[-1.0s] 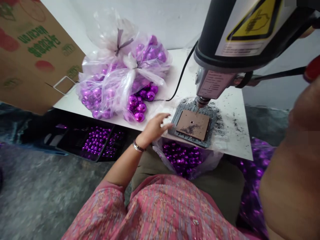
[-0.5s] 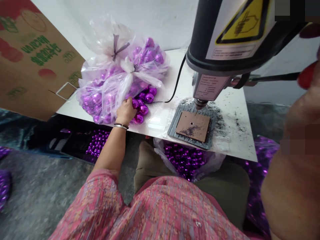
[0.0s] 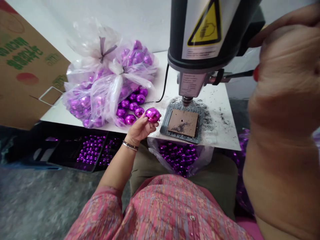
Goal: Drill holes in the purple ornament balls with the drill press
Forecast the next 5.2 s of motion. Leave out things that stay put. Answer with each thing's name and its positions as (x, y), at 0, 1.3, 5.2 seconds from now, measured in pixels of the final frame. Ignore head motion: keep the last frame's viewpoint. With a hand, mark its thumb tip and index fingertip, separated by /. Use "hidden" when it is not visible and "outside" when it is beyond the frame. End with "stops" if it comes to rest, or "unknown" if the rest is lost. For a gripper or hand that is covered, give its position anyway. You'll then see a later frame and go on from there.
purple ornament ball: (153, 115) (186, 116) hidden
purple ornament ball: (139, 112) (139, 112) (176, 114)
left hand: (150, 117)/(154, 111) (185, 124)/(184, 111) (183, 121)/(179, 111)

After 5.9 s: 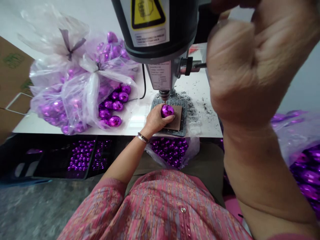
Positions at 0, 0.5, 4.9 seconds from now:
drill press lever with red knob: (205, 65) (195, 78) (205, 27)
left hand: (172, 116)/(167, 107) (173, 116)/(169, 110) (156, 165)/(158, 161)
right hand: (236, 23)/(210, 1) (202, 87)/(198, 59) (172, 161)/(176, 157)

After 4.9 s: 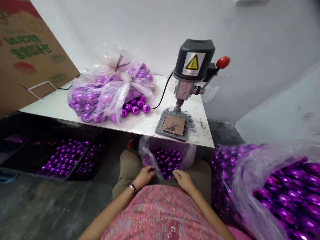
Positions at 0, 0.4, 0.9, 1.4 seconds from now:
left hand: (155, 172)/(157, 169) (156, 133)/(156, 127) (158, 127)/(157, 127) (163, 127)/(159, 129)
right hand: (172, 171)/(174, 168) (185, 141)/(192, 137) (182, 140)/(189, 136) (183, 138)/(189, 134)

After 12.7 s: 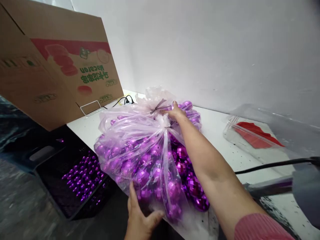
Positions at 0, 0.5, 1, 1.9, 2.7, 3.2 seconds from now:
knotted plastic bag of purple balls: (145, 153) (148, 140) (144, 142) (146, 149) (150, 141) (149, 148)
purple ornament ball: hidden hidden hidden (143, 203) (143, 156) (124, 189)
left hand: (159, 204)/(128, 182) (175, 185)/(147, 163) (168, 207)/(154, 183) (140, 205)/(143, 193) (148, 152)/(145, 156) (132, 187)/(127, 179)

